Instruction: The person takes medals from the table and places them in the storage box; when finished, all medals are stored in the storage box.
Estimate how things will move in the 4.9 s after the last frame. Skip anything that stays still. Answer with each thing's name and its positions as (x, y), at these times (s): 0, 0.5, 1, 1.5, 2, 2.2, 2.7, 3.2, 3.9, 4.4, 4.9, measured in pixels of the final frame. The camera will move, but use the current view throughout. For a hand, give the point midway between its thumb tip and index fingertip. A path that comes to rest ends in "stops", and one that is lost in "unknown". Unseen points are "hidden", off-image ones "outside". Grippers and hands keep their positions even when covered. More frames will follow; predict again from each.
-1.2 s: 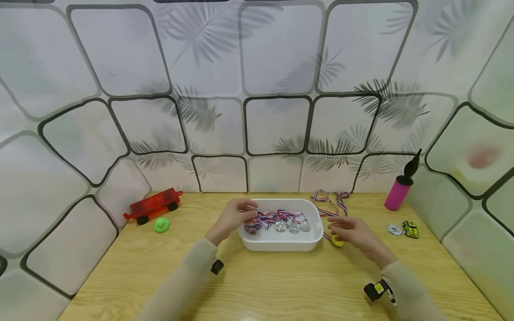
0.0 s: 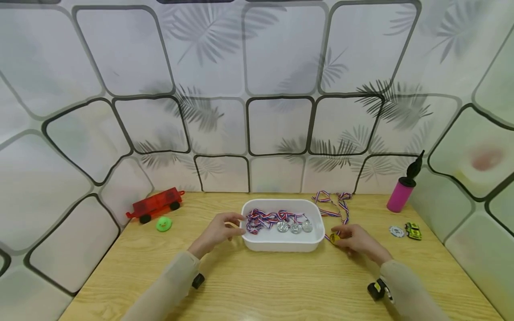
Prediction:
gold medal with striped ribbon: (335, 238) (335, 238) (335, 222) (339, 193) (338, 172) (339, 163) (338, 141) (330, 129) (303, 149) (278, 164) (263, 186)
right hand: (332, 237) (332, 238) (334, 218) (339, 189) (335, 168) (336, 159) (335, 137) (327, 126) (299, 146) (275, 163) (260, 184)

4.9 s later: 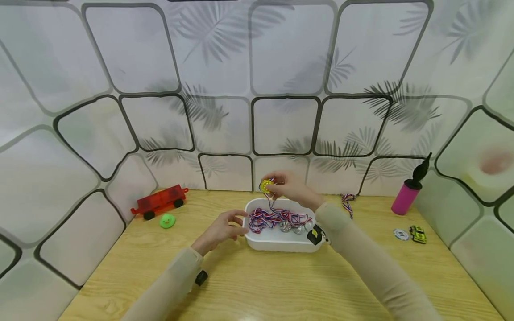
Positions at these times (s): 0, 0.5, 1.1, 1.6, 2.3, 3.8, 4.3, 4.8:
gold medal with striped ribbon: (267, 186) (263, 201) (257, 214) (252, 220) (253, 224) stops
right hand: (264, 184) (259, 199) (257, 211) (252, 216) (255, 221) (317, 216) (345, 219) (360, 231)

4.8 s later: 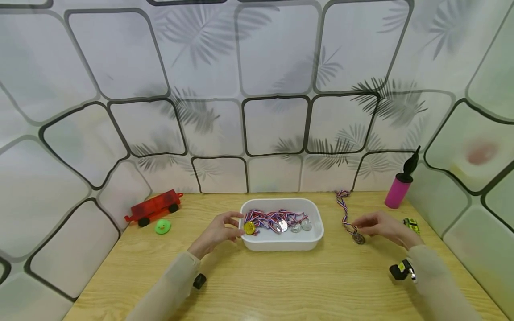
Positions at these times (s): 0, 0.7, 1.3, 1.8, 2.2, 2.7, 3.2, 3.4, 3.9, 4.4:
silver medal with striped ribbon: (359, 238) (359, 238) (360, 239) (357, 237) (355, 225) (355, 206) (356, 194) (356, 189) (352, 172) (345, 164)
right hand: (354, 227) (353, 238) (352, 239) (349, 232) (349, 216) (353, 196) (355, 182) (353, 178) (350, 160) (343, 151)

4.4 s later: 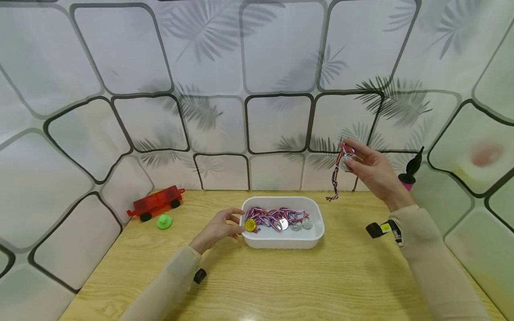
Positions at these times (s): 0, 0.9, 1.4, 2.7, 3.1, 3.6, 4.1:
silver medal with striped ribbon: (348, 163) (313, 172) (310, 184) (274, 203) (269, 211) (267, 212) (264, 217)
right hand: (345, 150) (308, 162) (305, 175) (269, 196) (264, 205) (264, 209) (265, 214)

